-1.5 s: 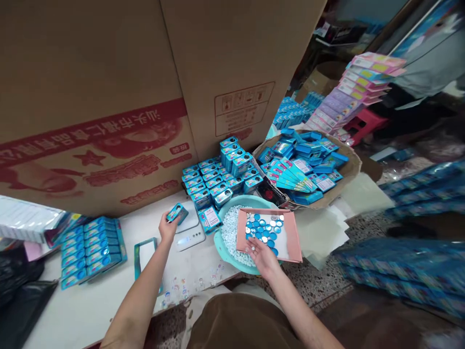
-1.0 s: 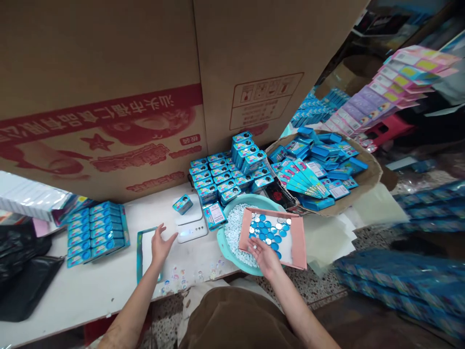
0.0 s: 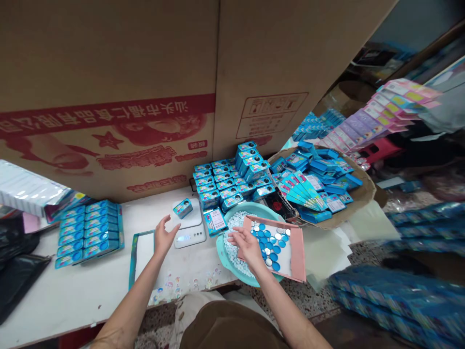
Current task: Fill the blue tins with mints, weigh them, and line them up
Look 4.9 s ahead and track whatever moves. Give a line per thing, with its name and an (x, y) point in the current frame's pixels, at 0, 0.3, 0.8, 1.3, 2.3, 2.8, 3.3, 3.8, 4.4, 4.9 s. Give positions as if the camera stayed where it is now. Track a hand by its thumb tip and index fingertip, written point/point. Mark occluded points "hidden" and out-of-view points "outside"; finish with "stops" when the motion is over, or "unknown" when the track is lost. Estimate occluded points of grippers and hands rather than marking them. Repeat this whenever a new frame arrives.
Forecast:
left hand: (179, 224)/(171, 216) (180, 254)/(173, 246) (172, 284)/(166, 277) (170, 277)/(165, 271) (188, 262)/(185, 257) (190, 277)/(189, 272) (181, 284)/(179, 280) unknown
right hand: (233, 233)/(233, 230) (190, 214)/(191, 215) (182, 209)/(181, 207) (185, 210)/(182, 206) (244, 255)/(241, 250) (254, 267)/(249, 261) (249, 271)/(245, 263) unknown

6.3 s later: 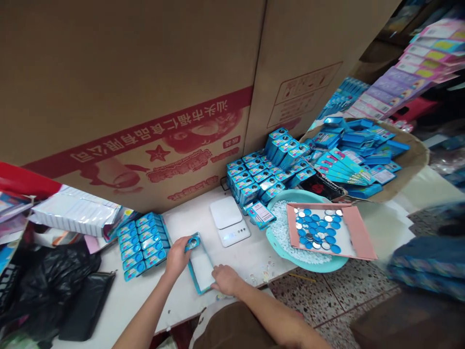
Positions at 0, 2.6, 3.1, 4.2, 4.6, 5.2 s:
blue mint tin: (192, 243) hidden (216, 228) stops
blue mint tin: hidden (302, 150) (231, 204) (226, 205) stops
narrow teal display tray with white base: (201, 267) hidden (215, 259) stops
left hand: (190, 249)/(193, 238) (302, 158)/(308, 153) (233, 209)/(228, 199) (217, 227)/(208, 213) (223, 219)/(215, 205) (231, 206)/(226, 200)
right hand: (211, 287)/(214, 278) (299, 256)/(288, 249) (303, 258)/(294, 252) (295, 258)/(289, 252) (297, 262)/(290, 255) (297, 256)/(291, 248)

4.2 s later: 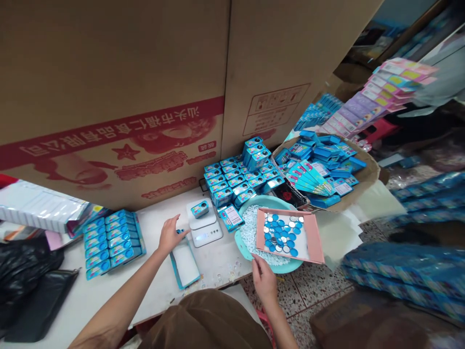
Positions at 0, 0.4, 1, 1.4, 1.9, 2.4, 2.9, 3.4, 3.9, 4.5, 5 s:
blue mint tin: (200, 208) (199, 209) (199, 207) (231, 216) (230, 211) (197, 209) (199, 207) (195, 208) (198, 208) stops
left hand: (188, 230)/(181, 215) (195, 222)/(189, 208) (202, 210)/(198, 204) (231, 220)/(232, 210) (231, 218)/(229, 209) (201, 213)/(193, 207) (201, 212)/(198, 205) (195, 214)/(193, 206) (200, 212)/(196, 205) (184, 224)/(177, 213) (185, 225)/(180, 214)
right hand: (254, 263)/(251, 256) (255, 265)/(252, 259) (257, 260)/(253, 253) (260, 248)/(255, 242) (265, 255)/(259, 248) (264, 257)/(260, 251) (263, 260)/(260, 254) (258, 256)/(255, 250) (259, 258)/(257, 252) (257, 259)/(255, 253) (260, 266)/(257, 259)

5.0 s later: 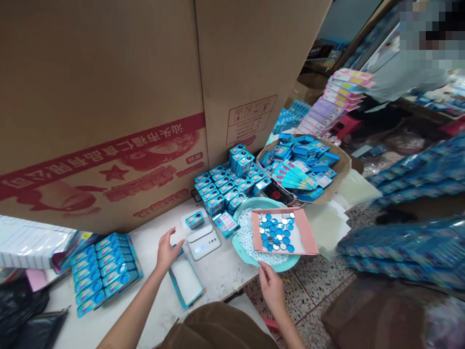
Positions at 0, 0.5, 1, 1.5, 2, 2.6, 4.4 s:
blue mint tin: (195, 220) (195, 218) (230, 219) (236, 218) (199, 219) (196, 221) (198, 242)
left hand: (182, 240)/(176, 229) (197, 223)/(191, 216) (233, 223)/(230, 214) (240, 222)/(238, 213) (203, 223)/(194, 216) (200, 228)/(192, 215) (196, 252)/(198, 242)
right hand: (261, 269)/(257, 263) (261, 270)/(257, 264) (261, 261)/(256, 255) (264, 261)/(259, 255) (267, 265)/(262, 259) (274, 280)/(269, 274) (275, 312)/(270, 301)

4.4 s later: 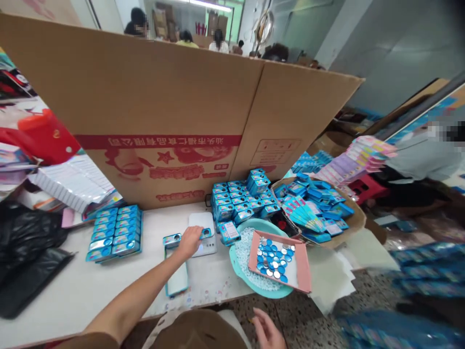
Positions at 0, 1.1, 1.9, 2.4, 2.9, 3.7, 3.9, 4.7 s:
blue mint tin: (203, 234) (178, 244) hidden hidden (181, 241) stops
blue mint tin: hidden hidden (264, 175) (265, 177) (256, 207) (193, 244) (190, 239) (190, 247)
left hand: (198, 242)/(203, 234) (177, 248)/(182, 234) (265, 186)/(265, 173) (265, 180)/(262, 181) (253, 208)/(251, 204) (189, 249)/(195, 239) (186, 248)/(192, 241) (186, 254)/(192, 245)
right hand: (254, 322)/(251, 315) (188, 303)/(184, 285) unknown

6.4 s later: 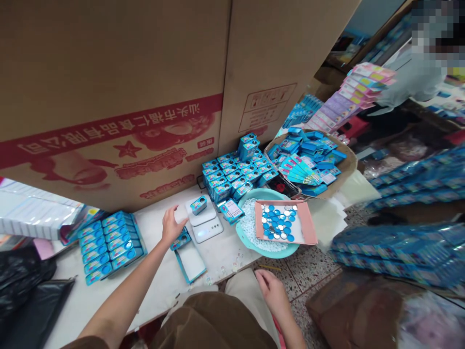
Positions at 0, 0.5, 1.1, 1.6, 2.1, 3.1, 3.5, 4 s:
left hand: (187, 217)/(179, 206) (193, 217)/(187, 205) (198, 211)/(190, 200) (187, 216)/(181, 209) (182, 219)/(176, 212) (181, 221)/(176, 216) (177, 221)/(172, 215) (175, 223)/(170, 218)
right hand: (259, 274)/(254, 274) (258, 280)/(253, 280) (248, 223)/(244, 220) (246, 225)/(242, 225) (247, 229)/(244, 227) (244, 226)/(242, 226) (244, 226)/(242, 226) (251, 221)/(251, 223)

